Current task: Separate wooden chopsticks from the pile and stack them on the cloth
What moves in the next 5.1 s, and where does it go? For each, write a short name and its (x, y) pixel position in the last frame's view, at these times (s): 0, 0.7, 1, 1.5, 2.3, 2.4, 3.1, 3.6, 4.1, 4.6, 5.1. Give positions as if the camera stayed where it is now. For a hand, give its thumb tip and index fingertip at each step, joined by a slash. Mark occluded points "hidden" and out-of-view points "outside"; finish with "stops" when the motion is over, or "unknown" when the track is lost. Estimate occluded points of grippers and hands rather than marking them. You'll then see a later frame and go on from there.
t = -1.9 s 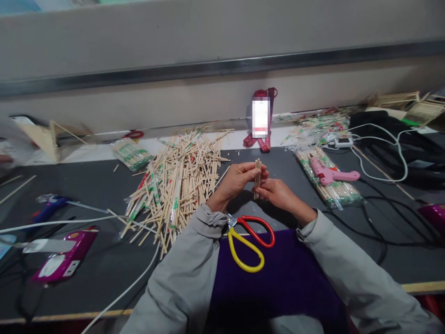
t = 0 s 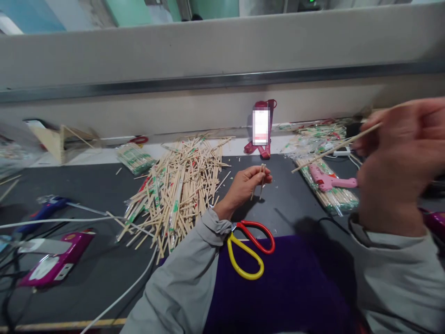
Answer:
small bunch of wooden chopsticks: (262, 180) (260, 175) (259, 173) (258, 178) (228, 152) (232, 152) (203, 142) hidden hidden hidden hidden
long wooden chopstick: (337, 147) (279, 186) (270, 191) (266, 195) (260, 200) (272, 207) (263, 226) stops
left hand: (266, 174)/(269, 174) (265, 173)/(269, 177) (267, 171)/(269, 176) (274, 178)/(266, 185) (238, 149)/(244, 158) (243, 152)/(249, 160) (215, 134)/(221, 144) (189, 134)/(195, 140) (191, 134)/(197, 138) (188, 136)/(195, 139) (193, 136)/(200, 140)
right hand: (407, 107)/(373, 118) (285, 163)/(287, 168) (275, 162)/(278, 170) (273, 167)/(273, 171) (279, 181)/(282, 184) (292, 194)/(296, 195) (276, 223)/(269, 224) (229, 160)/(229, 162) (213, 167)/(218, 165) (225, 166)/(226, 168) unknown

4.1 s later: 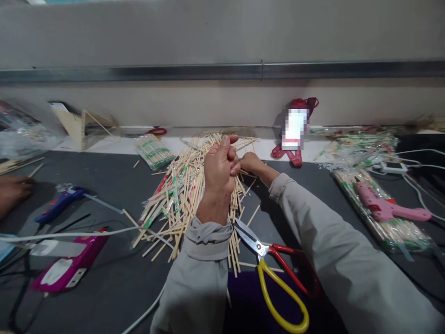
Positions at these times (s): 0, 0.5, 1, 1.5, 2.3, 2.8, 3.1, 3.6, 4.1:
small bunch of wooden chopsticks: hidden hidden hidden hidden (276, 196) (299, 201) (299, 202) (303, 208) (309, 212)
short wooden chopstick: hidden (245, 166) hidden hidden (293, 188) (313, 206) (311, 207) (314, 212) (320, 216)
left hand: (230, 134)/(237, 139) (226, 135)/(234, 139) (231, 136)/(239, 141) (234, 137)/(241, 143) (291, 168)/(294, 172) (326, 190)/(320, 195) (324, 189)/(321, 196) (332, 197)/(324, 204) (338, 202)/(335, 210)
right hand: (237, 168)/(242, 166) (253, 170)/(253, 172) unknown

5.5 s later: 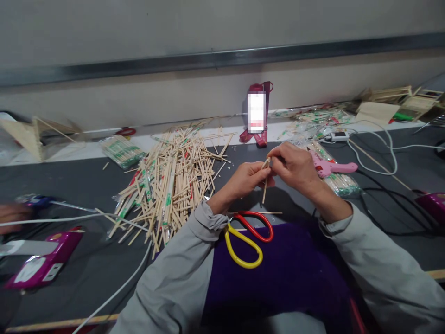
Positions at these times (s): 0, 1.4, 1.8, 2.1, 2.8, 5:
small bunch of wooden chopsticks: (265, 176) (235, 156) (239, 159) (237, 158) (239, 160) (247, 163)
left hand: (275, 171)/(273, 182) (241, 148)/(245, 151) (245, 150)/(249, 153) (243, 149)/(247, 152) (245, 150)/(248, 153) (253, 157)/(258, 159)
right hand: (276, 158)/(270, 160) (263, 173)/(258, 175) (261, 176)/(261, 178) (268, 161)/(268, 162) (287, 140)/(287, 138) unknown

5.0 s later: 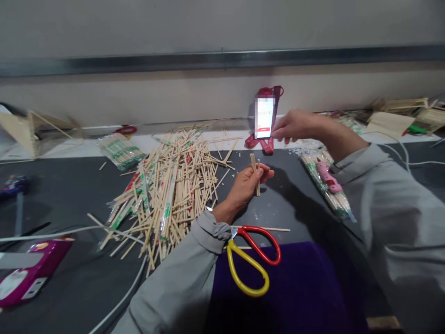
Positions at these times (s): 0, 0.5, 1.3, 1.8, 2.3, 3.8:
small bunch of wooden chopsticks: (255, 174) (261, 172) (277, 171) (280, 181) (285, 177) (282, 178)
left hand: (263, 168)/(268, 170) (270, 174)/(276, 169) (281, 178)/(290, 184) (281, 189)/(283, 196) (265, 190)/(267, 195) (277, 187)/(273, 193)

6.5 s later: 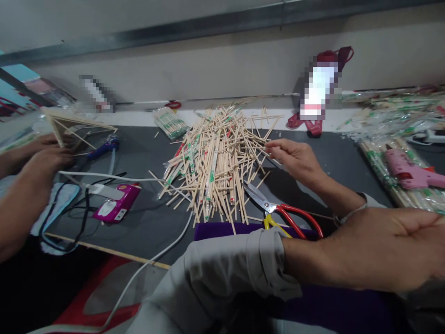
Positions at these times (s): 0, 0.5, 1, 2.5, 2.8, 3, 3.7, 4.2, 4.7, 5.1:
small bunch of wooden chopsticks: hidden (350, 149) (374, 154) (390, 144) (333, 139) (289, 150) (295, 149) (301, 159) (316, 161) (314, 160)
wooden chopstick: (263, 153) (288, 144) (264, 164) hidden hidden hidden hidden hidden hidden hidden
long pale wooden chopstick: hidden hidden hidden (260, 157) (308, 135) (329, 94) (318, 154) (347, 159) (384, 199) (413, 205)
right hand: (273, 150)/(265, 147) (309, 144)/(304, 141) (275, 173)/(276, 175) (266, 166)/(270, 175) (320, 153)/(320, 168) (333, 160)/(329, 172) (311, 184)/(317, 197) (336, 168)/(334, 159) (342, 143)/(344, 150) (346, 153)/(348, 163)

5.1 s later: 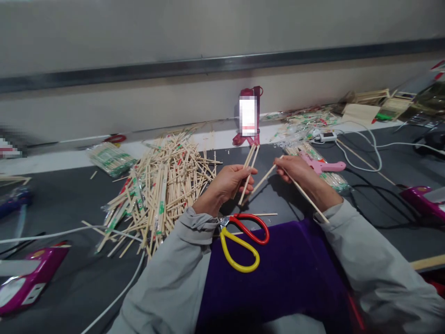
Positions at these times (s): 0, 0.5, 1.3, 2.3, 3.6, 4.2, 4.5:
small bunch of wooden chopsticks: (248, 173) (256, 181) (254, 184) (255, 179) (229, 165) (225, 162) (224, 162)
long pale wooden chopstick: (305, 193) (290, 214) stops
left hand: (252, 171)/(257, 174) (263, 183)/(266, 188) (263, 186)/(260, 191) (270, 185)/(266, 189) (245, 161)/(240, 165) (241, 159)/(236, 164) (241, 158)/(237, 163)
right hand: (271, 163)/(275, 169) (271, 161)/(268, 160) (274, 171)/(269, 169) (273, 168)/(270, 164) (253, 194)/(251, 196) (254, 190)/(251, 195) (253, 189)/(252, 194)

